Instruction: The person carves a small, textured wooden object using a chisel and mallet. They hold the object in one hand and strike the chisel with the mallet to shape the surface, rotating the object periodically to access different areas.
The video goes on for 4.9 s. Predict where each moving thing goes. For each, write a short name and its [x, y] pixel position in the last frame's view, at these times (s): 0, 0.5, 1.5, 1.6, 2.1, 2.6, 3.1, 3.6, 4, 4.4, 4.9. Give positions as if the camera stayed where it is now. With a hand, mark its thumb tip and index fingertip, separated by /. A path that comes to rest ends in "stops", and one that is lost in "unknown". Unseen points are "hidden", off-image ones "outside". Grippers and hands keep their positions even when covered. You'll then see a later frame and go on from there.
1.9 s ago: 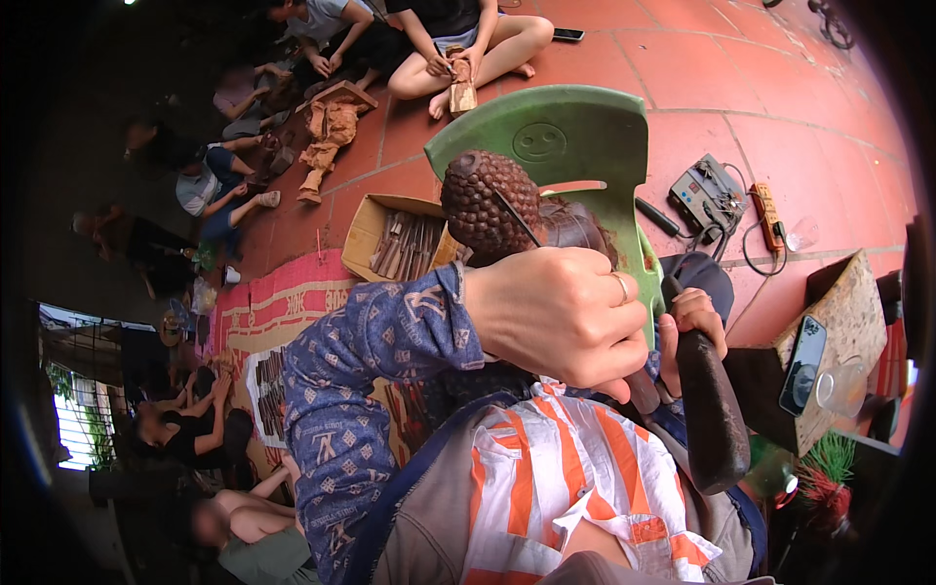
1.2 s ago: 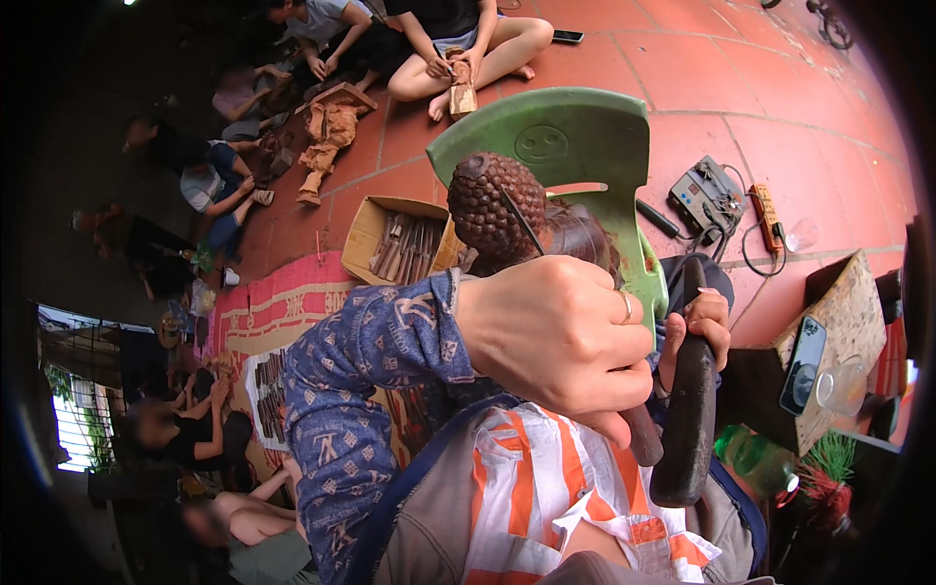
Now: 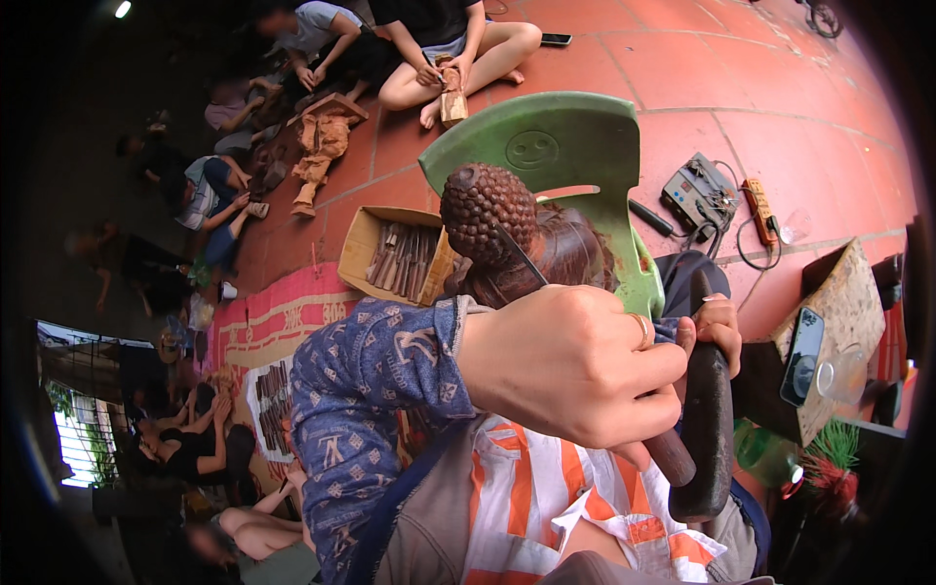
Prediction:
wooden-handled chisel: [597, 357] [619, 287] [597, 261] [600, 260] [645, 253] [633, 259] [649, 264] [654, 275] [617, 313] [462, 368] [464, 339]
dark wooden mallet: [708, 398] [746, 348] [701, 322] [704, 316] [762, 318] [759, 311] [777, 326] [772, 366] [759, 360] [687, 233] [640, 222]
left hand: [628, 441]/[631, 392] [682, 345]/[682, 303] [666, 314]/[651, 273] [669, 314]/[656, 274] [721, 302]/[708, 244] [693, 302]/[694, 261] [707, 312]/[719, 244] [710, 332]/[720, 265] [644, 371]/[700, 347] [513, 339]/[497, 303] [487, 318]/[467, 284]
right hand: [681, 314]/[702, 333] [661, 326]/[671, 334] [633, 335]/[641, 315] [634, 333]/[641, 315] [678, 319]/[696, 288] [676, 298]/[688, 295] [677, 312]/[690, 312] [697, 318]/[713, 322] [689, 314]/[703, 329] [630, 279]/[637, 269] [596, 279]/[592, 237]

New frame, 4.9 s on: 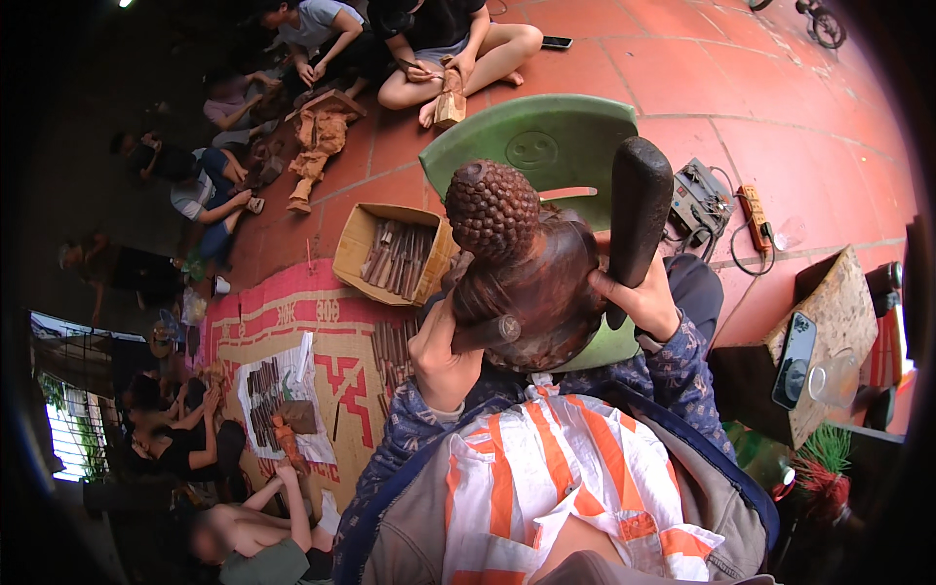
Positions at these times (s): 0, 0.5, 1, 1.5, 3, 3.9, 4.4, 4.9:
dark wooden Buddha statue: [519, 266] [514, 255] [518, 235] stops
wooden-handled chisel: [461, 339] [438, 308] [497, 384] [573, 312] [580, 295] [574, 303] [572, 329] [577, 311]
dark wooden mallet: [635, 227] [640, 258] [725, 334] [680, 398] [670, 375] [671, 373] [698, 410] [697, 401]
left hand: [484, 319]/[465, 286] [459, 290]/[447, 255] [530, 432]/[542, 366] [579, 370]/[587, 347] [603, 367]/[605, 327] [592, 388]/[594, 337] [582, 422]/[587, 367] [590, 396]/[599, 352]
right hand: [591, 282]/[587, 241] [584, 302]/[592, 262] [652, 312]/[674, 312] [637, 331]/[674, 325] [640, 311]/[672, 316] [649, 299]/[680, 310] [670, 330]/[701, 342] [666, 322]/[693, 333]

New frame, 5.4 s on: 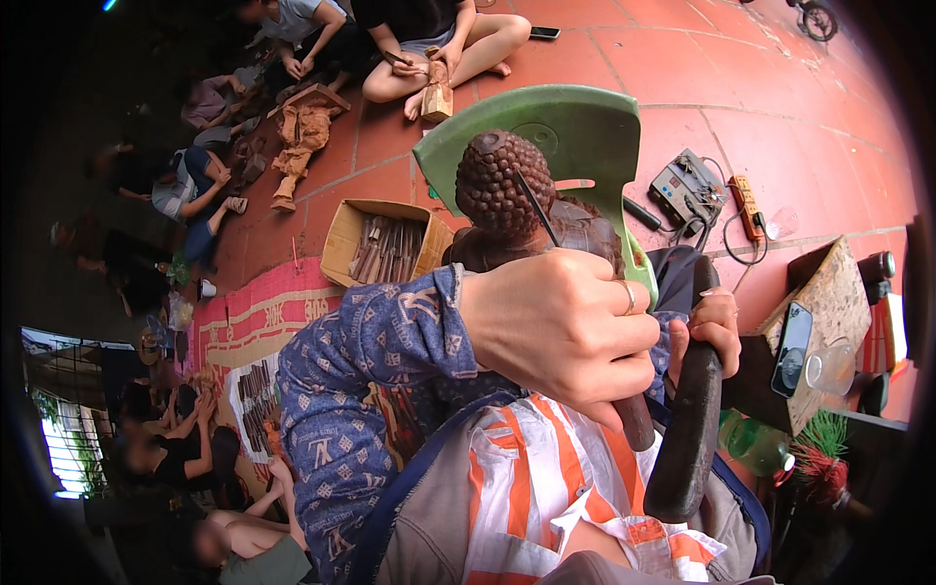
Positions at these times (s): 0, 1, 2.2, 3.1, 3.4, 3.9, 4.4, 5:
wooden-handled chisel: [588, 313] [590, 323] [601, 343] [615, 332] [632, 297] [614, 263] [597, 257] [619, 252]
dark wooden mallet: [696, 395] [695, 399] [716, 410] [727, 403] [737, 387] [735, 354] [710, 319] [725, 317]
left hand: [608, 402]/[613, 353] [609, 423]/[613, 360] [617, 452]/[627, 373] [635, 401]/[642, 359] [663, 361]/[686, 316] [675, 327]/[674, 272] [658, 318]/[655, 264] [679, 308]/[680, 254]
right hand: [667, 316]/[696, 328] [683, 313]/[708, 335] [686, 322]/[707, 340] [684, 320]/[702, 336] [664, 324]/[684, 331] [652, 328]/[661, 327] [622, 337]/[629, 313] [632, 331]/[647, 287]

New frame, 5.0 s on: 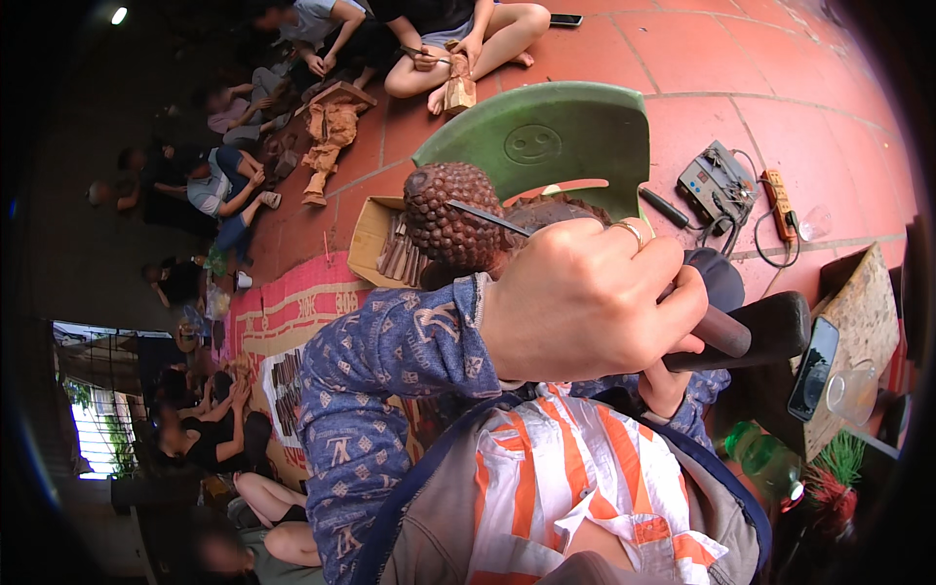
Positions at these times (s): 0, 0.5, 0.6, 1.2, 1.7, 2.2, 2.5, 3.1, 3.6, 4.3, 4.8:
wooden-handled chisel: [603, 276] [629, 260] [633, 261] [631, 286] [635, 313] [630, 330] [610, 335] [575, 359] [577, 292] [588, 295] [599, 338]
dark wooden mallet: [737, 338] [768, 334] [763, 335] [764, 371] [797, 418] [779, 421] [753, 332] [675, 299] [703, 328] [721, 393] [736, 436]
left hand: [668, 339]/[670, 282] [705, 320]/[689, 261] [701, 319]/[688, 268] [686, 348]/[710, 283] [682, 349]/[702, 319] [667, 378]/[683, 347] [646, 382]/[691, 362] [615, 405]/[647, 398] [613, 364]/[627, 320] [634, 370]/[648, 319] [647, 433]/[645, 369]
right hand: [636, 346]/[657, 299] [674, 328]/[690, 298] [673, 331]/[689, 296] [677, 333]/[677, 323] [686, 380]/[730, 316] [702, 335]/[718, 349] [663, 338]/[679, 343] [651, 344]/[672, 318] [634, 355]/[653, 345] [620, 367]/[645, 356] [672, 359]/[700, 364]

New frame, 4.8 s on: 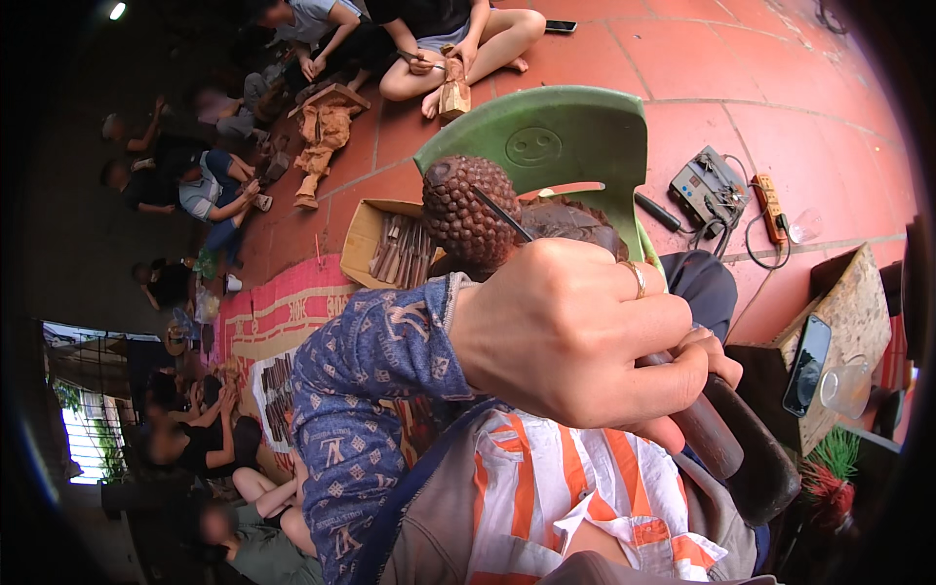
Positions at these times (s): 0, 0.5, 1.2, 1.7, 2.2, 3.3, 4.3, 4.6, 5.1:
dark wooden Buddha statue: [507, 237] [507, 237] [507, 237] [507, 237] [507, 237] [507, 237] [507, 237] [516, 269] [497, 273]
wooden-handled chisel: [611, 329] [607, 307] [602, 336] [585, 358] [629, 351] [547, 379] [693, 236] [644, 218] [628, 256]
dark wooden mallet: [736, 427] [731, 405] [729, 420] [703, 452] [748, 434] [637, 294] [618, 373] stops
left hand: [659, 419]/[657, 357] [638, 388]/[646, 340] [647, 437]/[646, 362] [610, 459]/[609, 387] [655, 400]/[675, 384] [554, 387]/[589, 369] [501, 276]/[393, 201] [537, 213]/[461, 147] [515, 248]/[465, 161]
right hand: [670, 355]/[698, 359] [665, 350]/[692, 352] [663, 353]/[694, 357] [685, 365]/[717, 382] [694, 356]/[722, 363] [626, 348]/[654, 302] [642, 235]/[638, 231] [630, 208]/[619, 210] [616, 250]/[603, 252]

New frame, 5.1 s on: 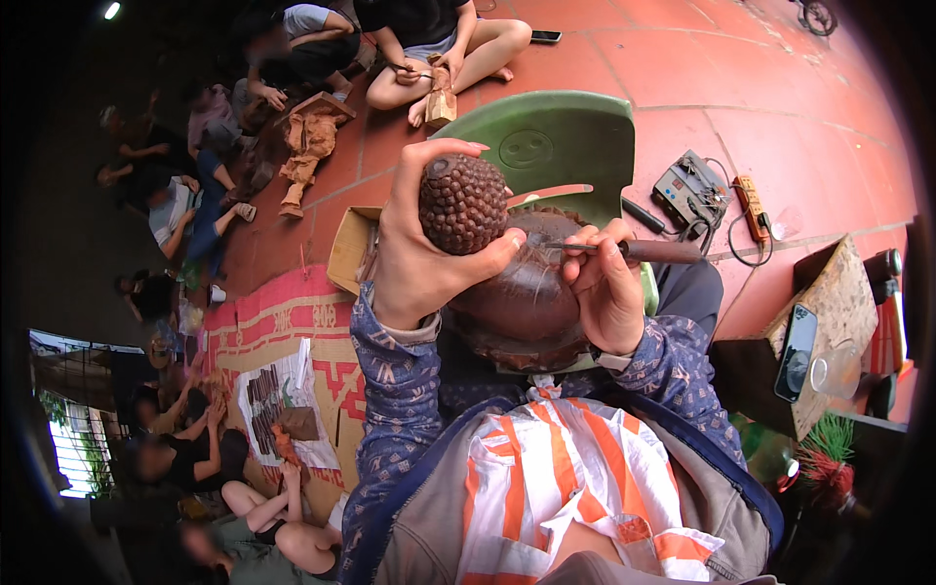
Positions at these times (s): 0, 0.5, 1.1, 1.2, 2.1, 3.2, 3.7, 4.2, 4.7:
wooden-handled chisel: [626, 250] [655, 242] [609, 207] [609, 208] [614, 233] [621, 279] [627, 258] [611, 300] [625, 217]
left hand: [522, 241]/[476, 156] [505, 266]/[471, 163] [511, 255]/[475, 155] [513, 255]/[476, 155] [515, 252]/[482, 156] [525, 248]/[486, 154] stops
right hand: [614, 244]/[602, 246] [619, 241]/[622, 227] [565, 196]/[577, 194] [565, 197]/[576, 193] [559, 214]/[582, 207] [537, 240]/[578, 240] [552, 232]/[586, 223] [521, 258]/[556, 247] [554, 209]/[575, 206]

